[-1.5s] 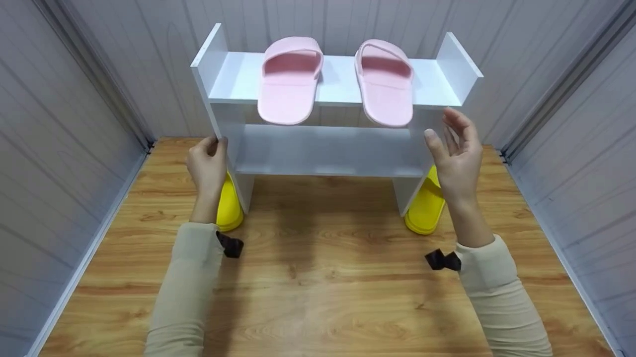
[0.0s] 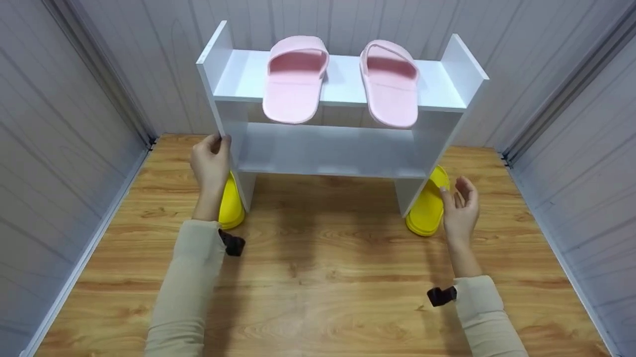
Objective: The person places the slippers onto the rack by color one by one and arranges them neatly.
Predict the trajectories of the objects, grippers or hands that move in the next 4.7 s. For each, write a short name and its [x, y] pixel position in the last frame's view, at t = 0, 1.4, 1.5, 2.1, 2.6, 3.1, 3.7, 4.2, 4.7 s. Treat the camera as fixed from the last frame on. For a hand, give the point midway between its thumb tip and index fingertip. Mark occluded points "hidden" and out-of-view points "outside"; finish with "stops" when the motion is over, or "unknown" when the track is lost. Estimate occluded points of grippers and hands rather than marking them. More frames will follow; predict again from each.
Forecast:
yellow slipper: [428, 202] [428, 202] [430, 200] [431, 198] [433, 199] [435, 200] [443, 203] [449, 208] [456, 212]
right hand: [449, 181] [426, 214] [422, 214] [419, 213] [428, 216] [432, 215] [449, 218] [464, 221] [480, 223]

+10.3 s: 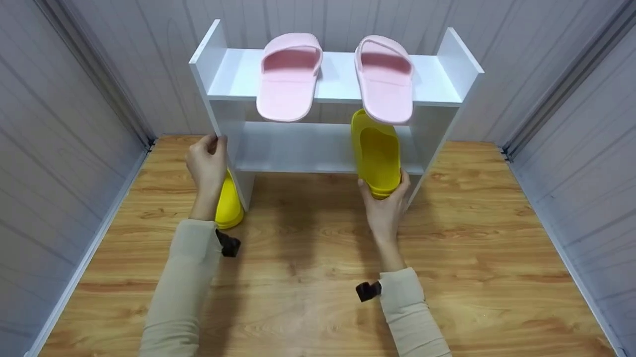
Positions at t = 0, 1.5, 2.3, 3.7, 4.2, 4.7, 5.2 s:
yellow slipper: [228, 200] [228, 200] [228, 200] [228, 200] [228, 200] [217, 186] [215, 184]
left hand: [219, 133] [219, 133] [219, 133] [194, 175] [213, 205] [221, 210] [218, 211]
right hand: [379, 174] [442, 140] [438, 131] stops

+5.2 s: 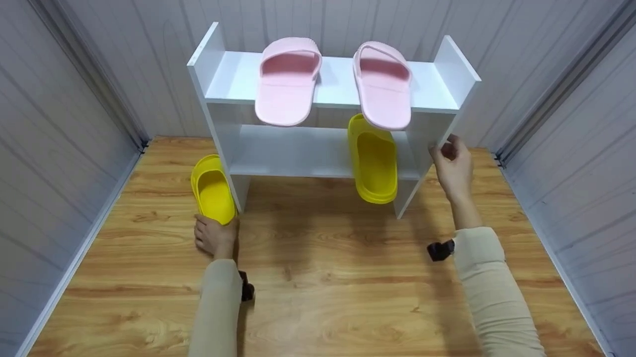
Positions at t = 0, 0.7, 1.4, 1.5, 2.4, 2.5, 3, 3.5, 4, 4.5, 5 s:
yellow slipper: [214, 189] [213, 190] [206, 196] [206, 197] [197, 217] [193, 222] [186, 244] [210, 248] [257, 226] [278, 199] [286, 181]
left hand: [212, 214] [211, 213] [200, 214] [198, 214] [170, 242] [165, 248] [148, 273] [163, 274] [206, 253] [245, 227] [262, 205]

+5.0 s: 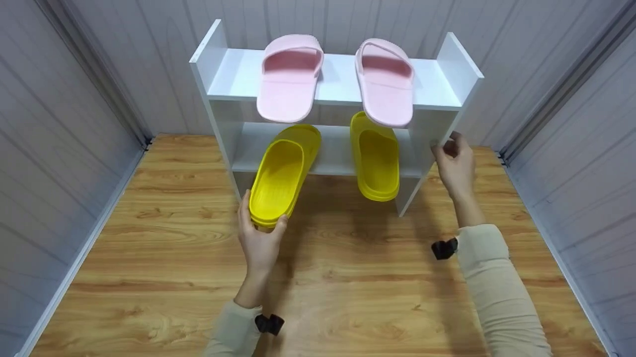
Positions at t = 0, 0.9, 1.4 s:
yellow slipper: [284, 175] [292, 160] [292, 157]
left hand: [264, 201] [277, 183] [281, 179]

